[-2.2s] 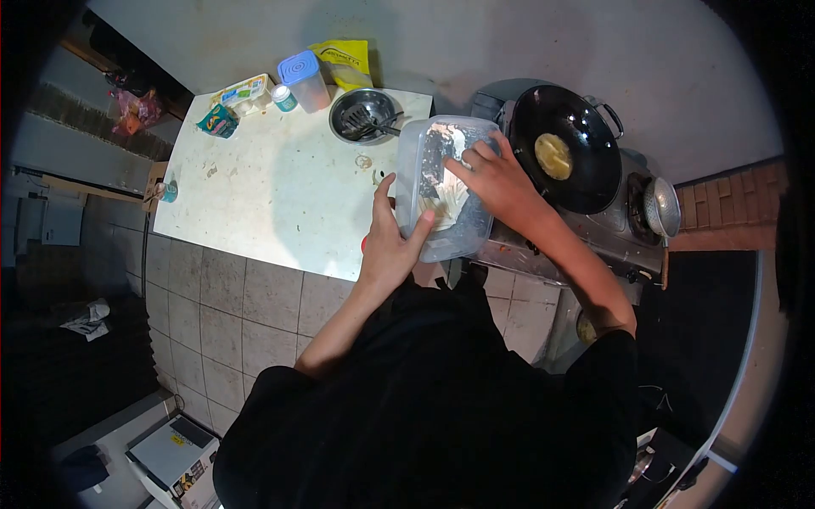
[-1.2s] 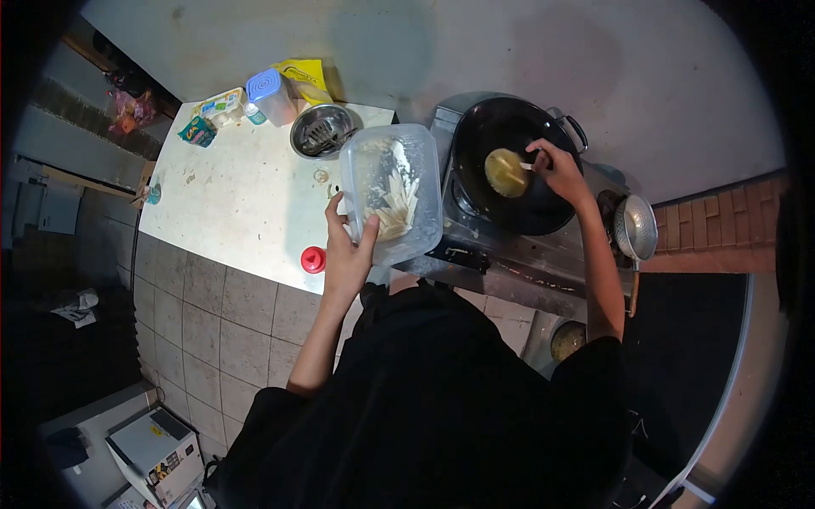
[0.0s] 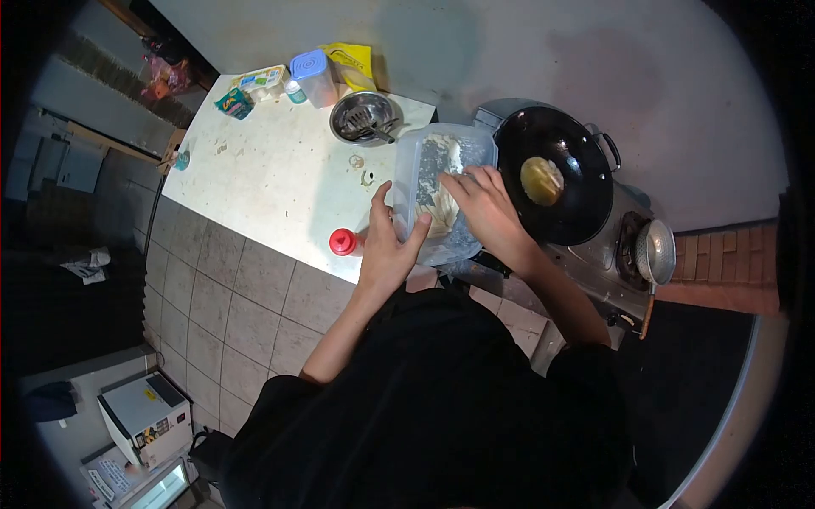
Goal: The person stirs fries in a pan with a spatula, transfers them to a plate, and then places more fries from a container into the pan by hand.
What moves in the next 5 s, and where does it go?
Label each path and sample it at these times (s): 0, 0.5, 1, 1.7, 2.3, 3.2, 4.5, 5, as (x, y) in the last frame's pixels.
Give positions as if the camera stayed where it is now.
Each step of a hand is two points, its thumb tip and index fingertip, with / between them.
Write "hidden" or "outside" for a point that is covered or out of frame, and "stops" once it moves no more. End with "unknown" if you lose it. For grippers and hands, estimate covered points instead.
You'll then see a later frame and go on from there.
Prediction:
clear plastic container: (442, 193) (443, 198) (450, 199) (433, 189) (415, 186) (380, 187) (456, 189) (481, 194)
small bunch of raw fries: hidden hidden (460, 219) (540, 189) hidden hidden hidden hidden
small bunch of raw fries: hidden hidden hidden hidden hidden (377, 212) (564, 173) hidden
left hand: (427, 217)/(387, 188) (428, 220)/(389, 192) (435, 218)/(398, 192) (415, 207)/(382, 184) (395, 207)/(364, 179) (361, 206)/(337, 178) (440, 210)/(401, 196) (462, 212)/(427, 185)
right hand: (467, 202)/(447, 176) (473, 208)/(445, 184) (492, 212)/(464, 190) (561, 184)/(560, 169) (447, 209)/(421, 185) (404, 226)/(387, 205) (642, 164)/(643, 150) (503, 201)/(476, 184)

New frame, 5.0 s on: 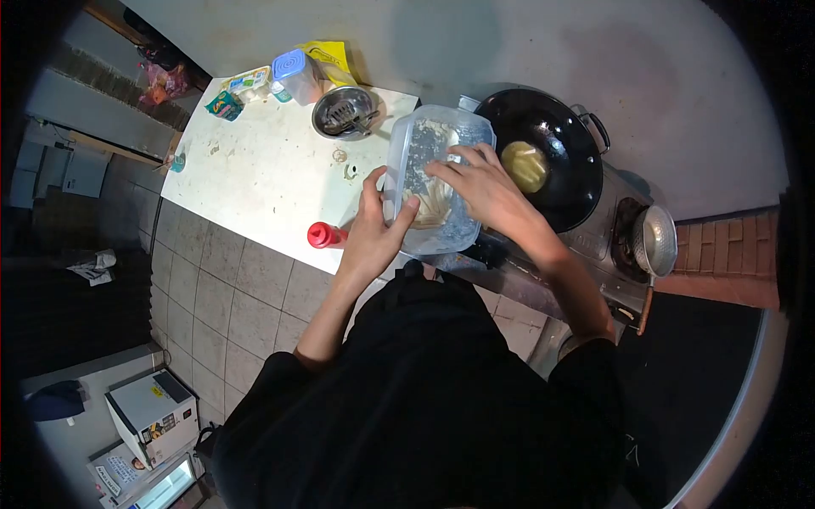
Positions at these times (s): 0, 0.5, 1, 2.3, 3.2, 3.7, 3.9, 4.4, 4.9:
clear plastic container: (438, 179) (428, 183) (429, 187) (399, 186) (401, 174) (393, 169) (401, 160) (415, 148) (415, 143)
left hand: (415, 199)/(384, 173) (405, 199)/(378, 170) (406, 201)/(382, 173) (375, 199)/(355, 185) (375, 185)/(355, 170) (368, 180)/(348, 166) (375, 174)/(353, 160) (391, 169)/(357, 149) (393, 167)/(358, 145)
right hand: (466, 186)/(433, 169) (461, 188)/(431, 167) (458, 203)/(428, 183) (526, 140)/(527, 118) (543, 139)/(541, 119) (543, 135)/(544, 120) (501, 154)/(498, 139) (429, 179)/(410, 144) (423, 181)/(416, 147)

